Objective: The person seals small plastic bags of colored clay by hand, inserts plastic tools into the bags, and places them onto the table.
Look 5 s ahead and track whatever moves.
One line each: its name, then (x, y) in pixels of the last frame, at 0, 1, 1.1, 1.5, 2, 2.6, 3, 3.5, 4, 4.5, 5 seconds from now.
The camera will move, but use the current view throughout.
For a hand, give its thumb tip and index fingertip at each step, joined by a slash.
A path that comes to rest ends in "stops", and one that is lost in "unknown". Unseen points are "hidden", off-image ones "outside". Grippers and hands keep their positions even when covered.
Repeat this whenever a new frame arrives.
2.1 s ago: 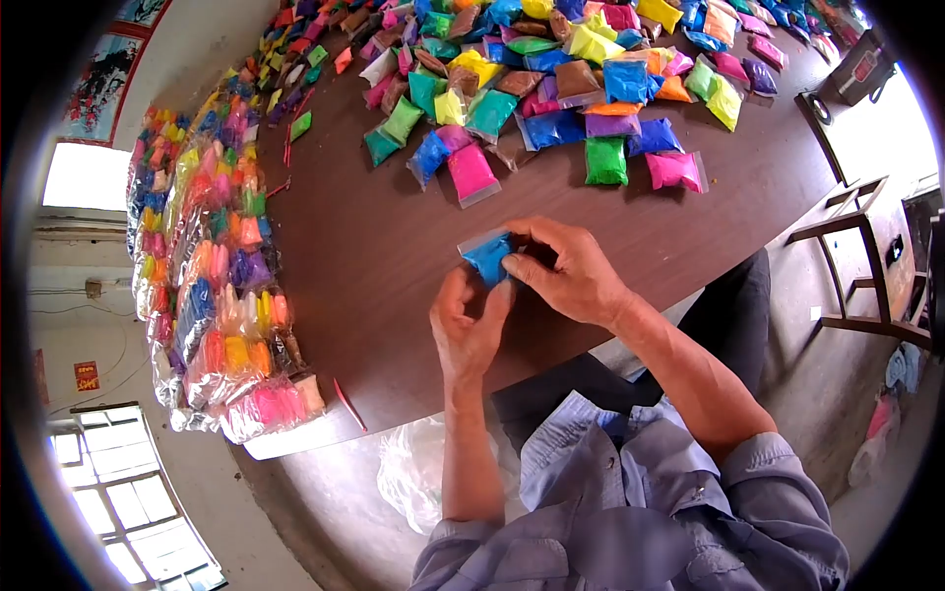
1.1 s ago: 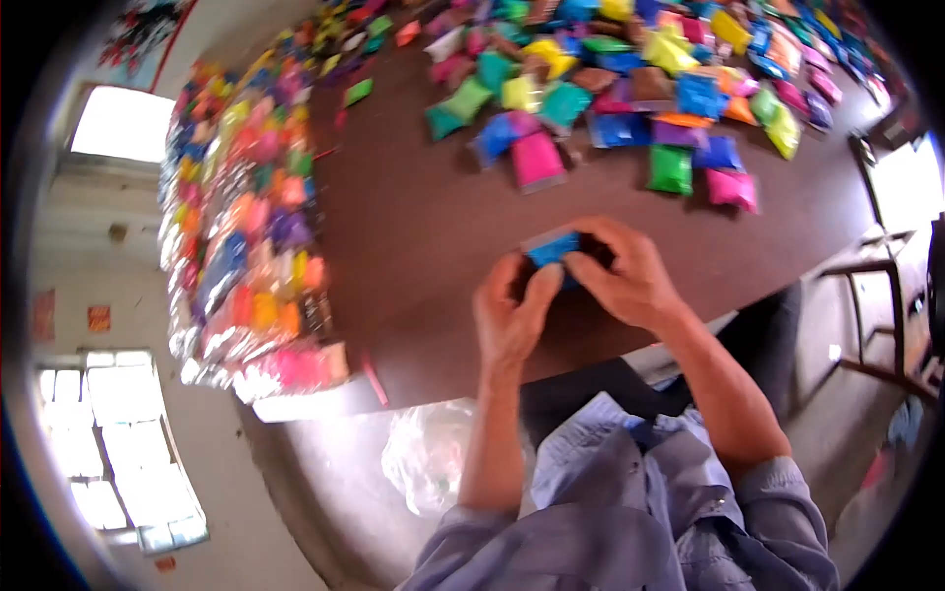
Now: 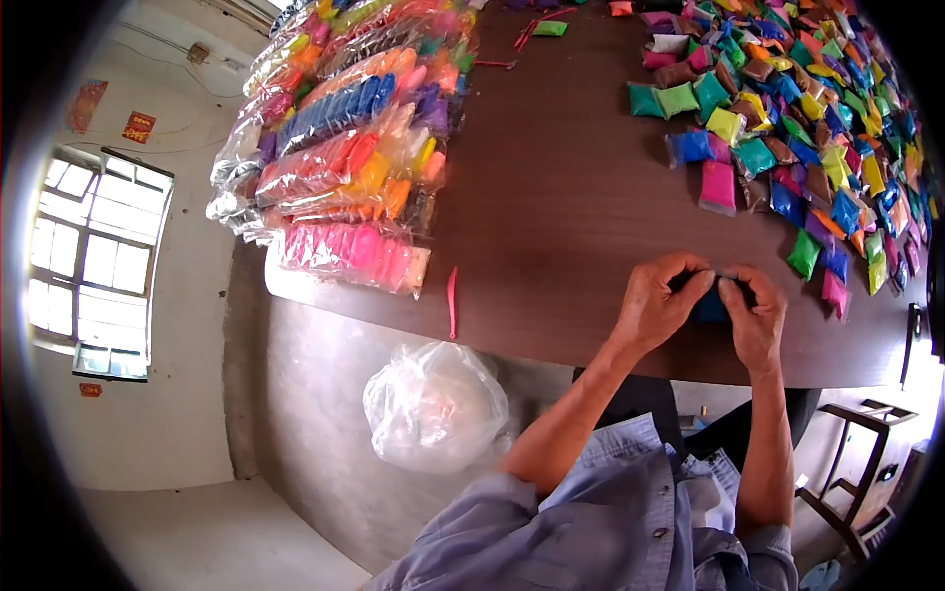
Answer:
pink plastic clay tool: (452, 301) (450, 288) (452, 284) (456, 280) (460, 277) (476, 271) (587, 248) (667, 282) (683, 271) (692, 256) (664, 268)
left hand: (706, 275)/(700, 271) (478, 303)/(464, 296) (466, 301)/(455, 296) (470, 303)/(466, 295) (466, 303)/(463, 292) (479, 288)/(478, 264) (587, 254)/(588, 244) (666, 287)/(664, 281) (685, 272)/(681, 267) (693, 257)/(689, 257) (664, 266)/(661, 264)
right hand: (723, 284)/(723, 275) (721, 284)/(721, 273) (722, 285)/(722, 270) (721, 283)/(724, 269) (726, 283)/(733, 261) (728, 316)/(738, 284) (707, 341)/(716, 301) (719, 334)/(714, 308) stops

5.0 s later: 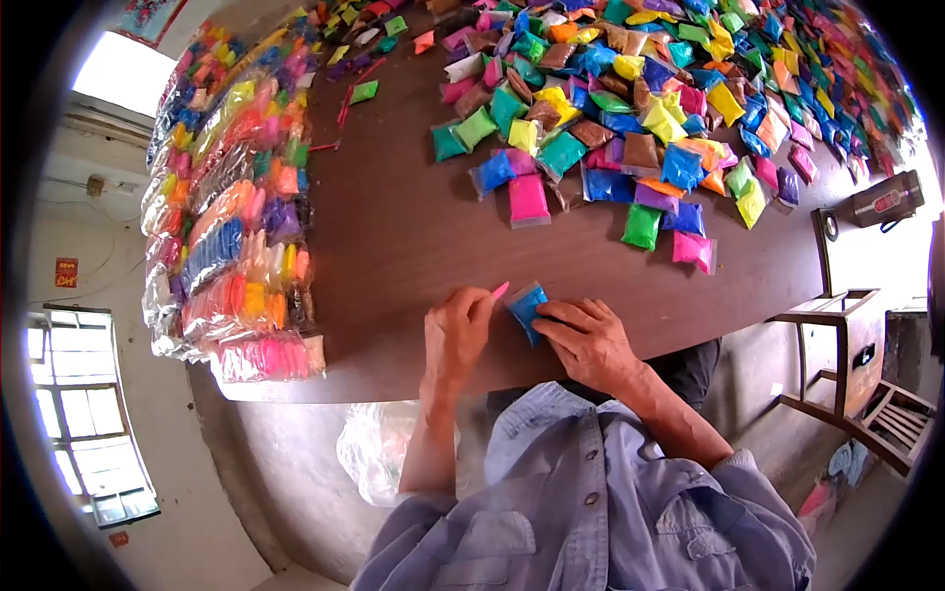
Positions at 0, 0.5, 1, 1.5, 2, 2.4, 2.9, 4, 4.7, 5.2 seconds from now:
small bag of blue clay: (529, 312) (528, 311) (530, 309) (563, 299) (577, 305) (580, 305) (585, 306) (580, 304) (571, 306) (569, 305)
pink plastic clay tool: (499, 291) (506, 290) (507, 274) (540, 286) (572, 299) (567, 296) (589, 295) (564, 297) (553, 312) (542, 308)
left hand: (487, 297)/(485, 296) (496, 295)/(495, 295) (497, 277)/(492, 277) (531, 301)/(529, 298) (564, 304)/(560, 301) (554, 303)/(551, 300) (576, 299)/(573, 295) (554, 301)/(551, 300) (542, 320)/(537, 317) (535, 318)/(531, 317)
right hand: (553, 339)/(542, 325) (555, 338)/(543, 325) (555, 338)/(545, 324) (575, 325)/(575, 295) (592, 334)/(587, 314) (596, 330)/(593, 313) (596, 332)/(594, 314) (594, 330)/(593, 319) (582, 320)/(584, 297) (582, 313)/(584, 297)

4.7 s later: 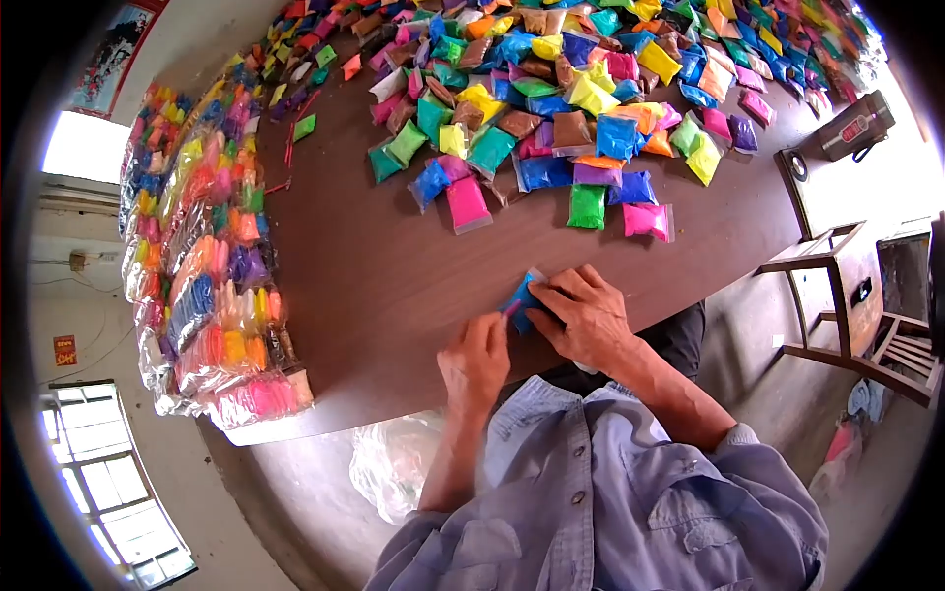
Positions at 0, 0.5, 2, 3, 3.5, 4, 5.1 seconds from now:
small bag of blue clay: (523, 301) (521, 301) (517, 302) (530, 296) (521, 296) (478, 301) (409, 287)
pink plastic clay tool: (509, 310) (498, 308) (481, 292) (508, 275) (371, 270) (356, 291) (353, 292)
left hand: (500, 320)/(494, 318) (492, 319)/(488, 319) (471, 302)/(469, 300) (496, 281)/(492, 280) (368, 278)/(369, 280) (355, 301)/(352, 303) (350, 300)/(349, 300)
right hand: (538, 313)/(535, 290) (536, 307)/(535, 290) (536, 309)/(534, 290) (544, 330)/(528, 311) (536, 325)/(522, 311) (492, 351)/(473, 307) (423, 304)/(402, 282)

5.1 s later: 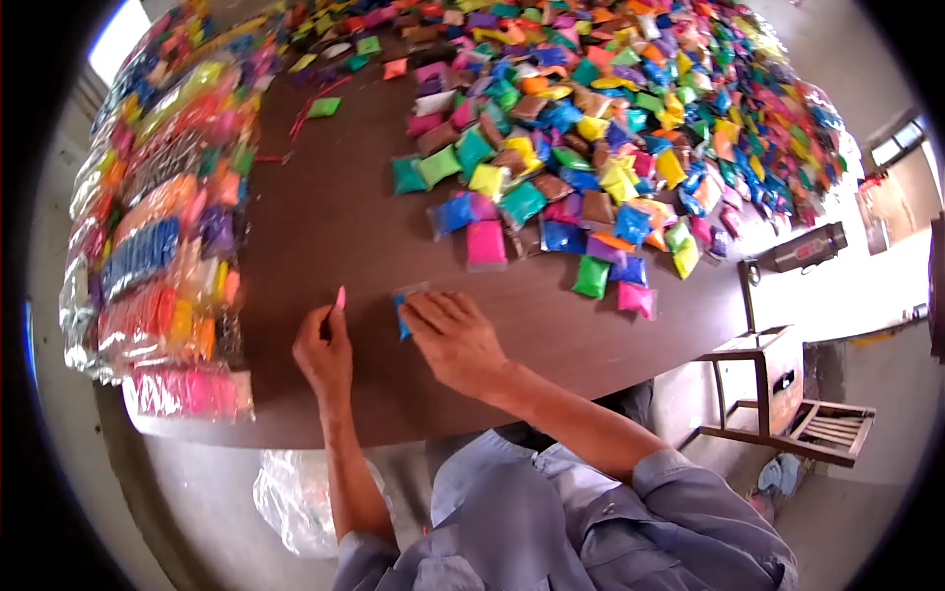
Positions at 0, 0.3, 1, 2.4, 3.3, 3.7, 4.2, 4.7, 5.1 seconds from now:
pink plastic clay tool: (341, 300) (340, 300) (342, 302) (630, 344) (637, 378) (632, 368) (637, 368) (634, 362) (632, 353)
small bag of blue clay: (632, 225) (632, 225) (630, 222) (634, 370) stops
left hand: (337, 308)/(334, 308) (335, 308)/(332, 309) (337, 310)/(333, 310) (621, 351)/(622, 351) (625, 386)/(629, 387) (621, 377)/(621, 382) (623, 379)/(632, 368) (623, 374)/(628, 368) (621, 362)/(625, 357)
right hand: (424, 332)/(410, 305) (453, 335)/(446, 307) (633, 242)/(646, 240) (650, 379)/(655, 379) stops

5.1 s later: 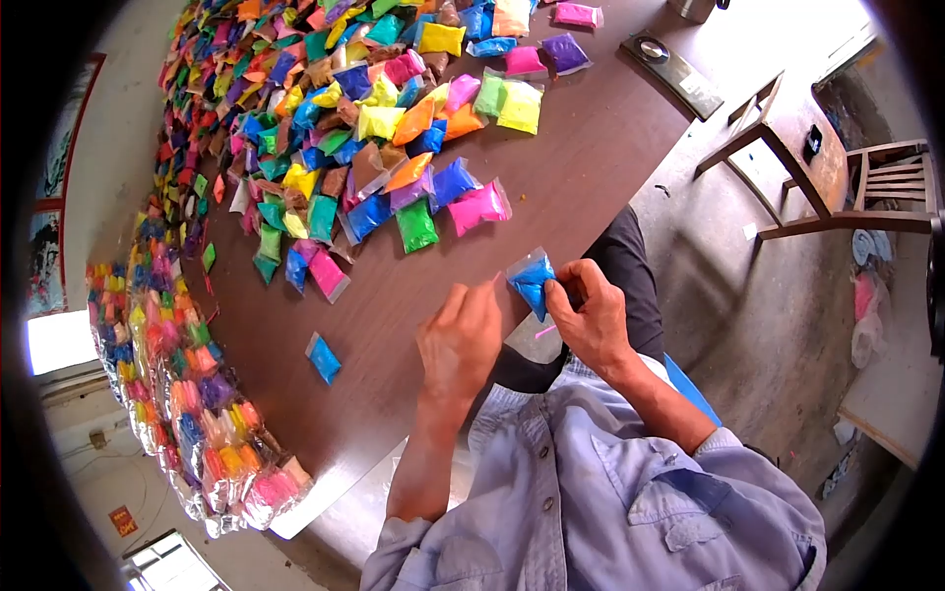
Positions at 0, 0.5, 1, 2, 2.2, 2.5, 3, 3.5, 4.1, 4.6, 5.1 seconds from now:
pink plastic clay tool: (496, 278) (514, 298) (525, 301) (521, 255) (553, 276) (549, 282) (507, 267) (537, 288) (525, 277) (527, 265) (529, 263)
left hand: (488, 296)/(488, 289) (508, 316)/(511, 310) (509, 318)/(510, 310) (515, 282)/(518, 266) (532, 301)/(536, 291) (528, 307)/(531, 296) (499, 295)/(503, 279) (520, 309)/(525, 298) (515, 294)/(517, 285) (517, 278)/(518, 270) (521, 273)/(519, 273)
right hand: (548, 284)/(562, 281) (550, 283)/(561, 280) (548, 282)/(559, 279) (555, 301)/(564, 287) (552, 301)/(559, 286) (552, 302)/(556, 291) (552, 306)/(552, 296) (542, 305)/(548, 296) (553, 300)/(554, 299) stops

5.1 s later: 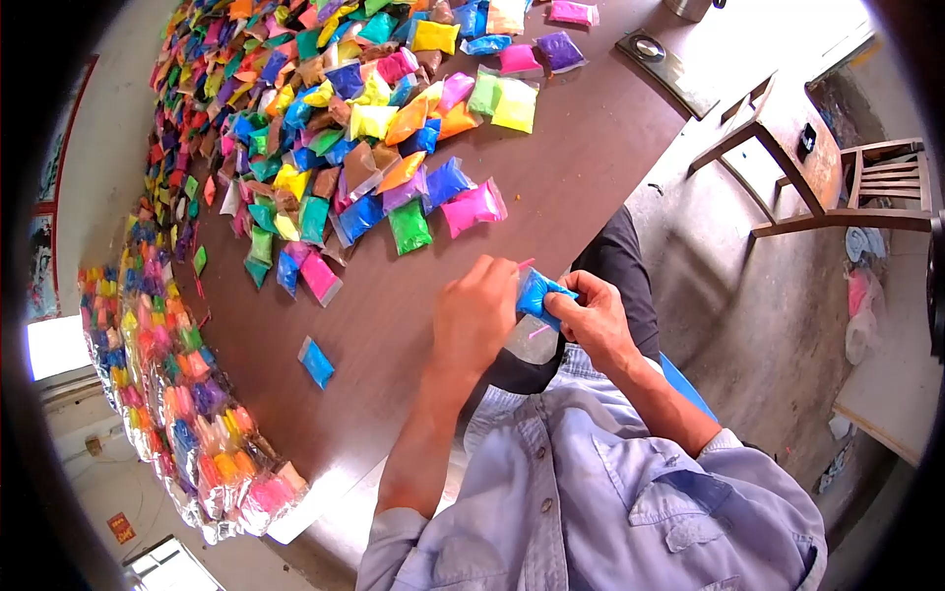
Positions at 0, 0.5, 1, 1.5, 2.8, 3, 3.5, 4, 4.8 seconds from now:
pink plastic clay tool: (526, 264) (487, 261) (470, 305) (488, 296) (390, 342) (326, 382) (306, 442) stops
small bag of blue clay: (540, 297) (538, 285) (496, 297) (500, 300) (493, 303) (483, 309) (435, 331) (409, 351) (407, 356)
left hand: (517, 275)/(515, 274) (478, 273)/(479, 268) (466, 317)/(463, 313) (479, 306)/(477, 304) (395, 350)/(391, 348) (338, 386)/(336, 385) (334, 411)/(316, 409) (381, 338)/(391, 335) (384, 343)/(391, 336)
right hand: (550, 299)/(551, 298) (556, 300)/(561, 290) (516, 340)/(507, 321) (514, 332)/(507, 312) (504, 306)/(500, 273) (496, 306)/(493, 285) (439, 334)/(440, 310) (393, 347)/(391, 331) (393, 332)/(402, 331)

